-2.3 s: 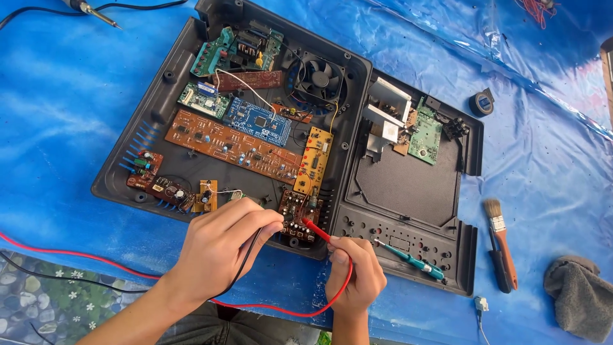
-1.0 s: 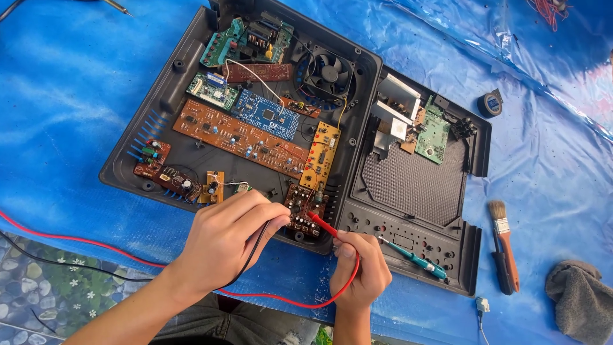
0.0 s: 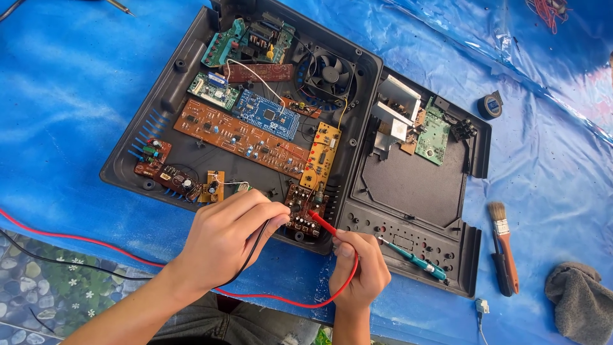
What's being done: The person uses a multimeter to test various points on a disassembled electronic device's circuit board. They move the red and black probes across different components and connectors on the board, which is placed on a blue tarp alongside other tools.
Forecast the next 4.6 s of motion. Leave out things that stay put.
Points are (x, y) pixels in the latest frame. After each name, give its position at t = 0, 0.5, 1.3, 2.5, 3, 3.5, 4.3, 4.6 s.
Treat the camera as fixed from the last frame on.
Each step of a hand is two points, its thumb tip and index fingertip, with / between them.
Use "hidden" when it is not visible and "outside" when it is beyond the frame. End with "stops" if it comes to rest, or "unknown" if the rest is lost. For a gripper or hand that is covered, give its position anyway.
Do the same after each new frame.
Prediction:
black multimeter probe: (280, 216) (275, 214) (276, 217) (276, 213) (276, 214) (275, 213) (286, 212) (290, 208)

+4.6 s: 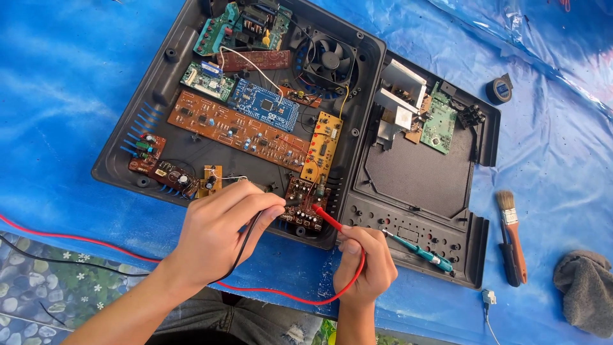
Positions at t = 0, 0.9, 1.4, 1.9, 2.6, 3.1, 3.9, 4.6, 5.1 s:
red multimeter probe: (329, 218) (329, 219) (326, 220) (326, 221) (326, 221) (326, 221) (328, 225) (330, 222) (332, 233)
black multimeter probe: (285, 204) (278, 209) (279, 207) (276, 209) (276, 209) (273, 208) (276, 215) (276, 210) (271, 225)
left hand: (278, 208)/(280, 204) (278, 209)/(281, 208) (281, 210)/(282, 209) (277, 210)/(277, 210) (275, 209)/(278, 210) (274, 208)/(277, 207) (279, 218)/(281, 217) (275, 218)/(282, 207) (270, 233)/(277, 217)

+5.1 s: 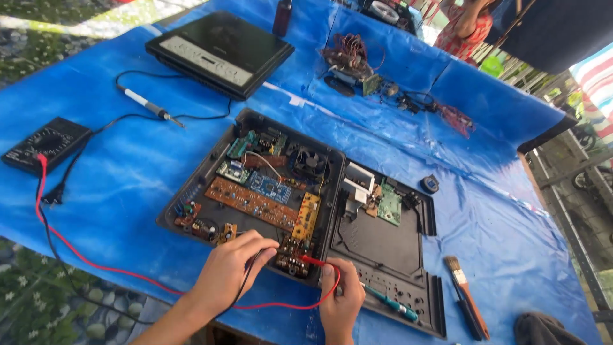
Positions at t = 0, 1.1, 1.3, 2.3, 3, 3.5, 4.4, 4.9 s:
red multimeter probe: (315, 262) (321, 255) (317, 249) (309, 255) (302, 258) (295, 256) (306, 260) (309, 258)
left hand: (275, 253)/(279, 245) (268, 270)/(274, 253) (266, 265)/(270, 246) (264, 260)/(269, 253) (254, 248)/(260, 250) (258, 248)/(262, 249) (258, 251)/(263, 254) (263, 253)/(269, 251)
right hand: (329, 267)/(325, 264) (330, 269)/(334, 266) (329, 270)/(330, 264) (325, 268)/(320, 266) (315, 265)/(313, 261) (306, 270)/(303, 266) (321, 268)/(320, 264) (323, 265)/(323, 262)

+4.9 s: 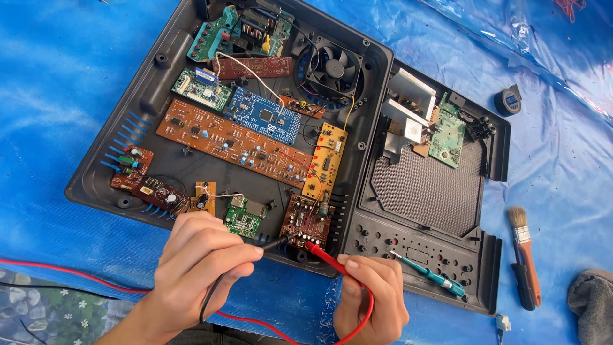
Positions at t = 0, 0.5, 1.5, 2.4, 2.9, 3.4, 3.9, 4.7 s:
red multimeter probe: (327, 258) (324, 261) (343, 241) (270, 227) (248, 215) (240, 214) (241, 210) hidden
black multimeter probe: (271, 244) (271, 247) (256, 221) (208, 226) (218, 202) (219, 202) (221, 200) (309, 260)
left hand: (248, 265)/(260, 255) (249, 265)/(260, 256) (227, 258)/(233, 245) (205, 253)/(206, 228) (252, 173)/(248, 178) (243, 172)/(240, 182) (242, 170)/(242, 178) (292, 277)/(328, 246)
right hand: (350, 276)/(348, 264) (341, 279)/(340, 266) (357, 261)/(357, 253) (299, 255)/(297, 241) (264, 226)/(262, 216) (257, 209)/(255, 209) (262, 204)/(257, 207) (284, 235)/(299, 223)

